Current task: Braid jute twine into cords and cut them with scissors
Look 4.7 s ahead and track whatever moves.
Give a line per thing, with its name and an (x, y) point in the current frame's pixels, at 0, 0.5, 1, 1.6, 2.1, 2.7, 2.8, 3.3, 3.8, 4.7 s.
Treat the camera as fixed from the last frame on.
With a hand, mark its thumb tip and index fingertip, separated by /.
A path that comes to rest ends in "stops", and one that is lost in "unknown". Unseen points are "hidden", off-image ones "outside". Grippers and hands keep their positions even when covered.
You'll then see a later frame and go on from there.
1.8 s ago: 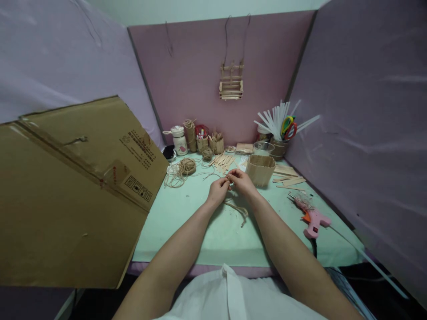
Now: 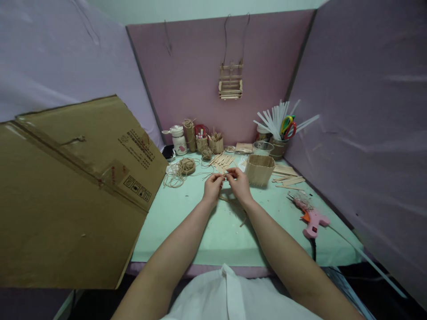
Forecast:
braided jute twine cord: (227, 201) (227, 200) (227, 199) (228, 202) (228, 202) (232, 208) (232, 208) (231, 206) (229, 203) (234, 203)
left hand: (225, 177)/(223, 176) (225, 175)/(222, 175) (226, 176)/(224, 176) (223, 175)/(220, 179) (227, 180)/(227, 179) (235, 188)/(234, 191) (236, 189)/(235, 191) (235, 184)/(235, 181) (230, 178)/(230, 179) (243, 185)/(242, 187)
right hand: (226, 173)/(227, 171) (227, 175)/(225, 175) (226, 174)/(225, 175) (223, 177)/(222, 179) (226, 173)/(226, 175) (236, 171)/(237, 175) (237, 171)/(238, 175) (233, 167)/(234, 170) (230, 167)/(228, 177) (235, 168)/(235, 175)

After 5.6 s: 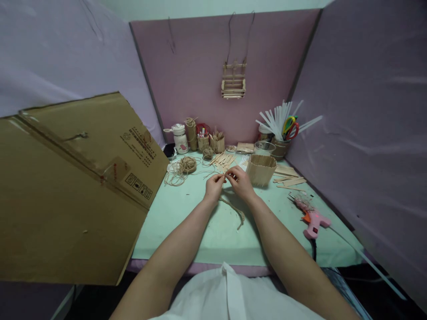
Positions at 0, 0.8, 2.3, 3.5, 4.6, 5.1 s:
left hand: (226, 176)/(227, 176) (227, 177)/(228, 177) (225, 176)/(225, 177) (225, 176)/(226, 176) (227, 177)/(225, 175) (233, 186)/(234, 189)
right hand: (226, 174)/(226, 177) (228, 172)/(229, 174) (226, 173)/(228, 170) (227, 173)/(227, 175) (227, 174)/(227, 175) (236, 172)/(235, 175)

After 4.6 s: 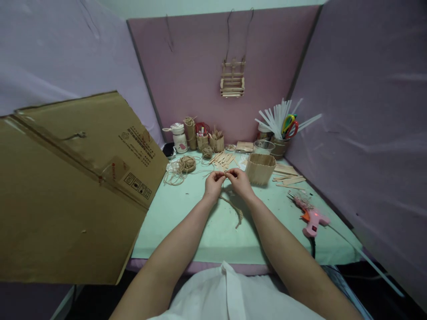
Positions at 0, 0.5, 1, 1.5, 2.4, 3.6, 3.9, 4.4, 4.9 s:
left hand: (226, 176)/(224, 174) (232, 185)/(233, 189) (228, 179)/(230, 184) (229, 179)/(229, 183) (227, 177)/(229, 177) (223, 176)/(226, 176) (223, 176)/(226, 178) (227, 176)/(230, 176) (228, 177)/(229, 182)
right hand: (226, 173)/(226, 174) (235, 171)/(234, 174) (228, 173)/(229, 172) (229, 172)/(232, 177) (229, 168)/(229, 173) (226, 176)/(222, 174) (226, 174)/(225, 176) (228, 170)/(230, 172) (228, 171)/(230, 173)

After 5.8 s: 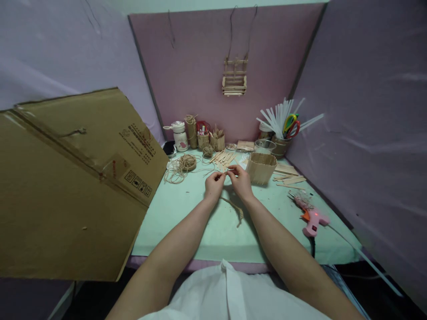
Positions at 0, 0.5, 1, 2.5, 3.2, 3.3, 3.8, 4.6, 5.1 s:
left hand: (225, 175)/(226, 176) (227, 173)/(227, 174) (227, 173)/(226, 172) (228, 176)/(224, 174) (232, 183)/(233, 186) (232, 184)/(233, 187) (231, 178)/(234, 180) (240, 181)/(241, 184) (227, 173)/(228, 174)
right hand: (228, 171)/(228, 169) (228, 172)/(230, 169) (228, 172)/(227, 173) (227, 171)/(228, 174) (234, 170)/(235, 174) (235, 171)/(236, 174) (237, 163)/(237, 168) (238, 165)/(238, 171) (235, 169)/(237, 171)

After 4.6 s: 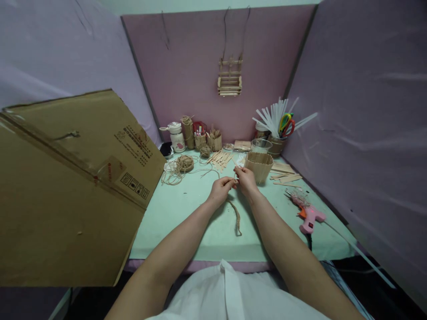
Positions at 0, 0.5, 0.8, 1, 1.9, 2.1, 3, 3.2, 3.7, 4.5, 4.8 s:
left hand: (237, 180)/(238, 184) (224, 173)/(225, 175) (223, 176)/(225, 176) (223, 176)/(225, 177) (224, 177)/(227, 180) (225, 178)/(228, 182) (224, 176)/(225, 179) (223, 175)/(223, 177) (222, 174)/(222, 175) stops
right hand: (235, 165)/(235, 171) (232, 169)/(234, 171) (227, 175)/(222, 174) (226, 176)/(221, 176) (224, 172)/(226, 172) (224, 172)/(227, 172) (225, 171)/(228, 170) (225, 171)/(227, 170) (225, 172)/(226, 170) (225, 172)/(225, 173) (224, 171)/(223, 173)

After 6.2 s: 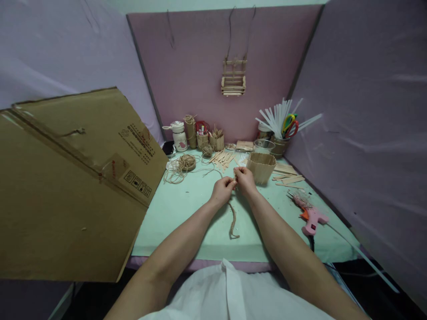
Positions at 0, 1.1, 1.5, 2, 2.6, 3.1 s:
left hand: (235, 182)/(236, 186) (239, 181)/(241, 185) (228, 175)/(230, 176) (223, 176)/(227, 177) stops
right hand: (234, 168)/(236, 172) (237, 165)/(237, 171) (233, 170)/(233, 173) (227, 173)/(225, 175) stops

